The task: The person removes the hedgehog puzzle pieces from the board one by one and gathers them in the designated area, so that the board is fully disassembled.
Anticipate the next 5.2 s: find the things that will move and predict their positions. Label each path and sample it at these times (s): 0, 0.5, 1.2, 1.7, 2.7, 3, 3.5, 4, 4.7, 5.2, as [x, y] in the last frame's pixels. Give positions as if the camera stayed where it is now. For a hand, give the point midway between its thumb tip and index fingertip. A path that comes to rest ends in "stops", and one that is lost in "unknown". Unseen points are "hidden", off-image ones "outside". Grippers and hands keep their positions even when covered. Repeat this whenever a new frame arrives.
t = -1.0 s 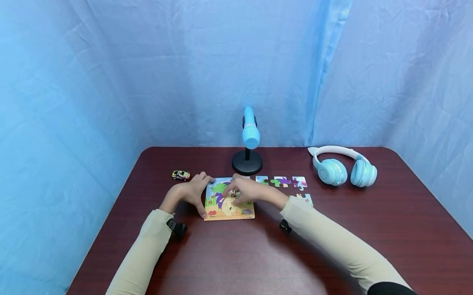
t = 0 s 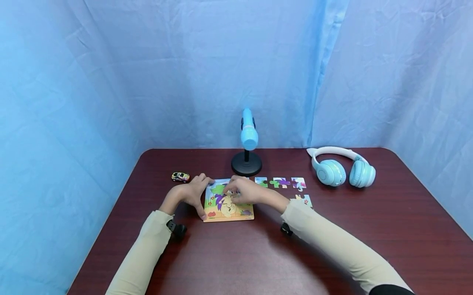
cream hedgehog-face center puzzle piece: [229, 199] [229, 199] [231, 200] [254, 198] [284, 201] [284, 201] [284, 200] stops
right hand: [231, 196] [231, 197] [233, 198] [256, 196] [287, 199] [287, 199] [287, 199] [283, 197] [237, 194] [222, 199]

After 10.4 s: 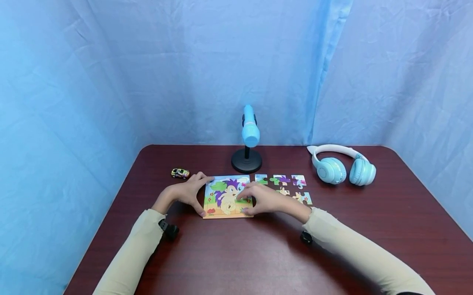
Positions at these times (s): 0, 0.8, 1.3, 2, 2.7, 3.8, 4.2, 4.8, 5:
orange corner puzzle piece with lilac rock: [243, 207] [243, 207] [244, 206] [243, 205] [251, 202] [299, 210] [306, 214] [307, 219] [307, 218]
right hand: [244, 206] [241, 206] [241, 208] [241, 208] [250, 203] [298, 208] [304, 213] [306, 219] [306, 218]

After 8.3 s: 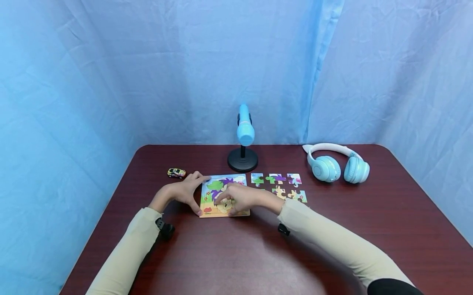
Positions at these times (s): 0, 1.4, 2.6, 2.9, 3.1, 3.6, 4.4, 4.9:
orange and cream edge puzzle piece: [224, 208] [224, 205] [241, 200] [258, 202] [266, 206] [279, 212] stops
right hand: [225, 210] [225, 208] [242, 202] [259, 203] [268, 207] [281, 213] [284, 214] [284, 214]

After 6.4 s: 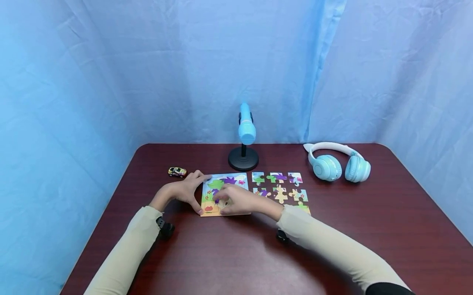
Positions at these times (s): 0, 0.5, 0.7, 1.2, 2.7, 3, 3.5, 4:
orange corner puzzle piece with red rock: [210, 207] [210, 207] [210, 207] [210, 208] [210, 208] [210, 207] [218, 207] [234, 209]
right hand: [221, 206] [216, 206] [216, 205] [217, 205] [215, 206] [216, 206] [223, 206] [238, 207]

